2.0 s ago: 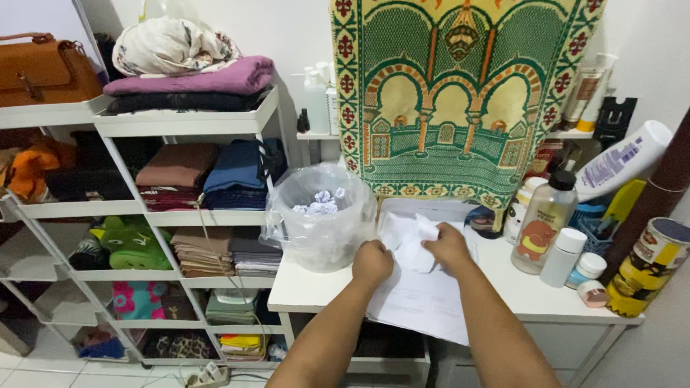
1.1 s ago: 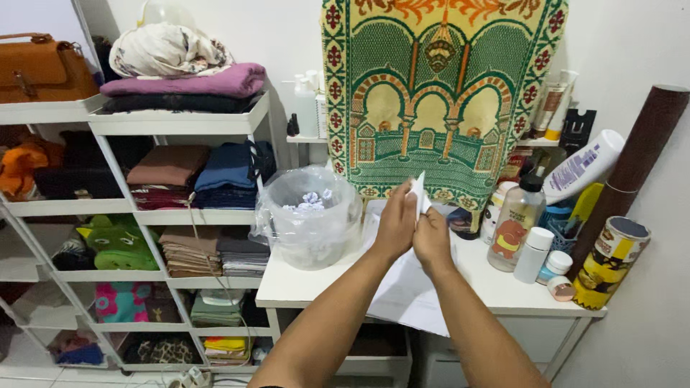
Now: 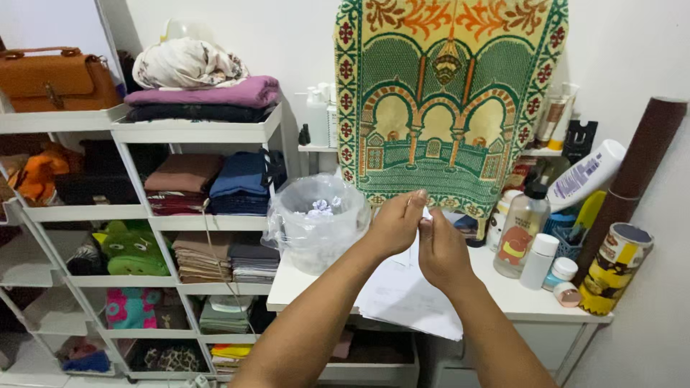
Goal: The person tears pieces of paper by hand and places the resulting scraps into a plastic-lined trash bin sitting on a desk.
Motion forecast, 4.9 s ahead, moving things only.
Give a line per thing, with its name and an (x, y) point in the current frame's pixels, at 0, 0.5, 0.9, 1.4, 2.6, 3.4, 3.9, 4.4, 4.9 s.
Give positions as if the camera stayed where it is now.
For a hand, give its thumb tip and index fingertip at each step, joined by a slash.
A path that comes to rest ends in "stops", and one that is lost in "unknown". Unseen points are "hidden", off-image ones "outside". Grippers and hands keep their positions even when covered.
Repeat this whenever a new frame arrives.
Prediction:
white paper scrap: (426, 213) (444, 208) (462, 212) (448, 213) (358, 181) hidden hidden hidden hidden
white paper scrap: hidden hidden hidden hidden hidden hidden (424, 239) (424, 239) (431, 221)
left hand: (422, 191)/(419, 213) (441, 207)/(441, 199) (450, 234)/(459, 215) (453, 215)/(442, 220) (357, 174)/(365, 188) (297, 207)/(290, 204) (401, 234)/(393, 222) (401, 260)/(386, 245) (400, 257)/(386, 246)
right hand: (421, 219)/(424, 221) (456, 207)/(449, 228) (470, 213)/(449, 208) (445, 218)/(448, 219) (362, 185)/(363, 178) (361, 181)/(362, 179) (431, 239)/(435, 226) (425, 253)/(436, 238) (440, 222)/(447, 215)

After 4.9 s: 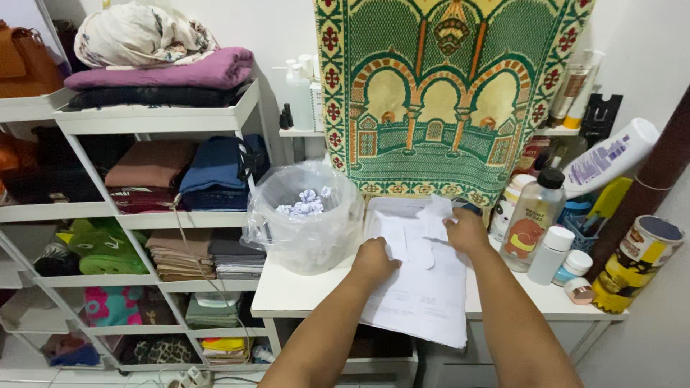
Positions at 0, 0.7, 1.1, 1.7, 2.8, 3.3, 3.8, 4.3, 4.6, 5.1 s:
white paper scrap: (434, 218) (445, 207) (451, 223) hidden (455, 236) (448, 217) (437, 216) (424, 214) (407, 224) (357, 193)
left hand: (400, 264)/(384, 250) (444, 200)/(441, 192) (453, 238)/(465, 219) (428, 219)/(421, 226) (450, 228)/(462, 229) (452, 207)/(444, 219) (445, 219)/(436, 243) (423, 206)/(426, 213) (403, 215)/(400, 235) (350, 188)/(350, 201)
right hand: (444, 220)/(452, 211) (440, 218)/(439, 198) (464, 224)/(453, 221) (506, 230)/(485, 227) (453, 245)/(453, 228) (443, 229)/(452, 220) (428, 251)/(449, 249) (424, 233)/(425, 221) (405, 240)/(405, 226) (353, 205)/(369, 210)

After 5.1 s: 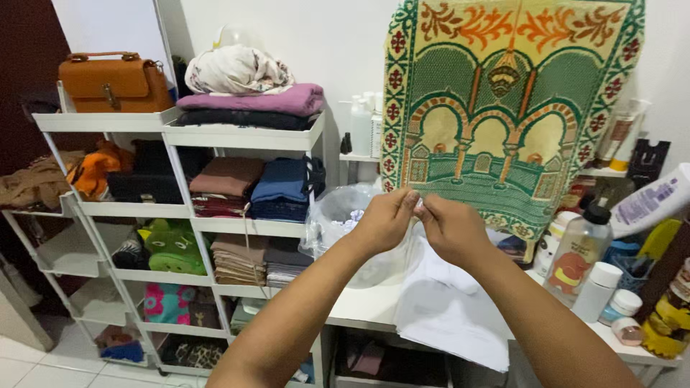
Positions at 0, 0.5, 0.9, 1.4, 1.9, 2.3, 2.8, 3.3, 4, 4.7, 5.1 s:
white paper scrap: (418, 202) (369, 188) (374, 211) hidden hidden hidden hidden hidden hidden hidden hidden
white paper scrap: (451, 275) (451, 275) (451, 275) (451, 275) (451, 275) (446, 266) (447, 256) (452, 230) (439, 204) (461, 196) (472, 198)
left hand: (416, 195)/(413, 208) (361, 186)/(361, 196) (362, 214)/(354, 213) (442, 247)/(436, 238) (445, 278)/(437, 264) (440, 259)/(436, 262) (445, 249)/(439, 253) (441, 225)/(437, 232) (446, 215)/(440, 216) (470, 214)/(467, 193) (477, 205)/(483, 190)
right hand: (418, 208)/(429, 215) (376, 197)/(383, 197) (379, 200)/(387, 183) (463, 249)/(472, 237) (460, 288)/(462, 256) (465, 280)/(465, 267) (460, 282)/(462, 268) (477, 250)/(482, 229) (463, 211)/(452, 202) (484, 179)/(478, 182) (481, 188)/(475, 188)

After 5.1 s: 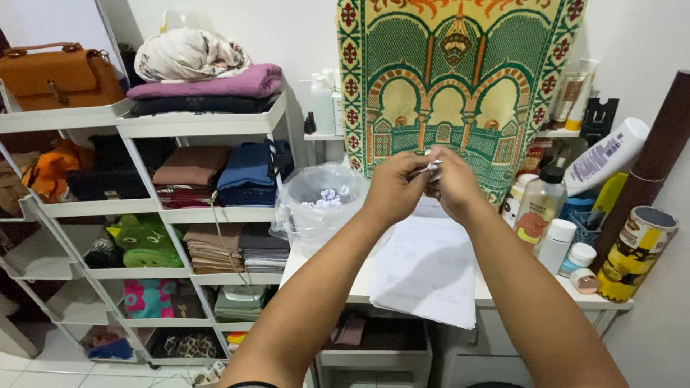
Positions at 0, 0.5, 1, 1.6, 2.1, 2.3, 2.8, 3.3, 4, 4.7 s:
white paper scrap: (432, 167) (424, 168) (437, 166) (384, 162) (349, 160) (341, 162) hidden hidden hidden hidden
translucent plastic trash bin: (323, 209) (323, 209) (323, 209) (323, 209) (323, 209) (323, 209) (327, 214) (330, 232) (319, 232) (319, 234)
clear plastic bin liner: (321, 199) (321, 199) (321, 199) (321, 199) (321, 199) (321, 199) (326, 198) (329, 212) (317, 216) (320, 217)
left hand: (427, 172)/(432, 157) (411, 165)/(418, 164) (379, 180)/(377, 177) (321, 193)/(317, 199) (319, 194)/(316, 201) (321, 194)/(317, 201) (323, 194)/(318, 203) (318, 201)/(313, 203) (270, 195)/(268, 203) (276, 190)/(267, 198)
right hand: (435, 156)/(429, 156) (422, 172)/(433, 163) (441, 161)/(434, 151) (364, 160)/(365, 162) (345, 163)/(355, 156) (335, 166)/(343, 162) (335, 180)/(336, 183) (337, 199)/(328, 179) (356, 188)/(356, 185) (349, 186)/(355, 189)

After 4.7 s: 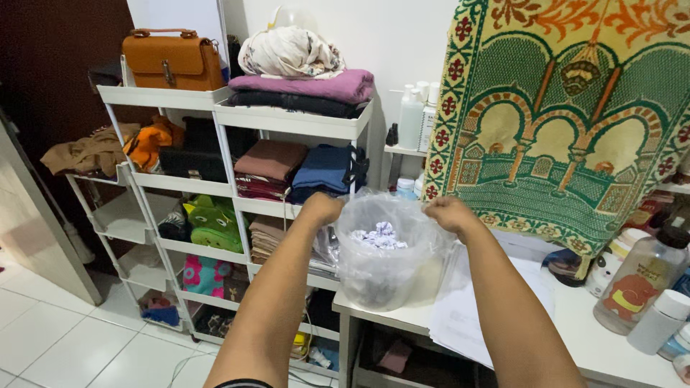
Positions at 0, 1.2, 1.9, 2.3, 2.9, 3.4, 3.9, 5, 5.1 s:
translucent plastic trash bin: (383, 253) (382, 252) (382, 252) (382, 252) (382, 252) (375, 253) (372, 254) (358, 240) (358, 240)
clear plastic bin liner: (383, 234) (389, 218) (390, 225) (381, 221) (372, 221) (370, 223) (366, 228) (351, 217) (351, 217)
left hand: (344, 198)/(332, 204) (356, 250)/(366, 235) (319, 204)/(328, 230) (311, 194)/(308, 198) (303, 176)/(300, 185) (379, 226)/(368, 223) (360, 262)/(356, 247) (485, 250)/(472, 244) (491, 261)/(477, 250)
right hand: (422, 207)/(427, 211) (442, 239)/(438, 234) (462, 207)/(448, 213) (449, 199)/(454, 191) (445, 201)/(446, 204) (412, 227)/(414, 207) (408, 214)/(407, 207) (513, 245)/(517, 247) (521, 265)/(531, 260)

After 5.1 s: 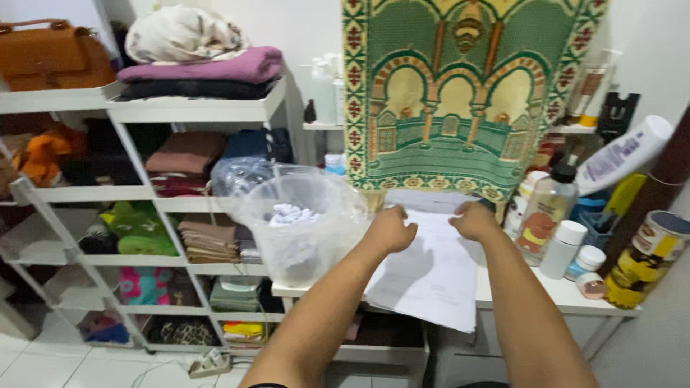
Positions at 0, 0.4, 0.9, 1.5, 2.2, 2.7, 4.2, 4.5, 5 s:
printed white paper sheet: (427, 267) (427, 267) (430, 266) (435, 239) (441, 195) (432, 201) (440, 238) (442, 217) (426, 224)
left hand: (416, 225)/(403, 217) (406, 243)/(393, 231) (398, 233)/(395, 229) (419, 196)/(414, 200) (391, 163)/(392, 171) (400, 165)/(394, 163) (429, 173)/(408, 131) (418, 207)/(415, 203) (413, 204)/(399, 197)
right hand: (448, 222)/(458, 216) (451, 248)/(483, 230) (465, 229)/(475, 228) (466, 215)/(485, 203) (497, 178)/(493, 181) (491, 161)/(496, 158) (473, 178)/(471, 177) (492, 182)/(487, 180) (504, 165)/(498, 171)

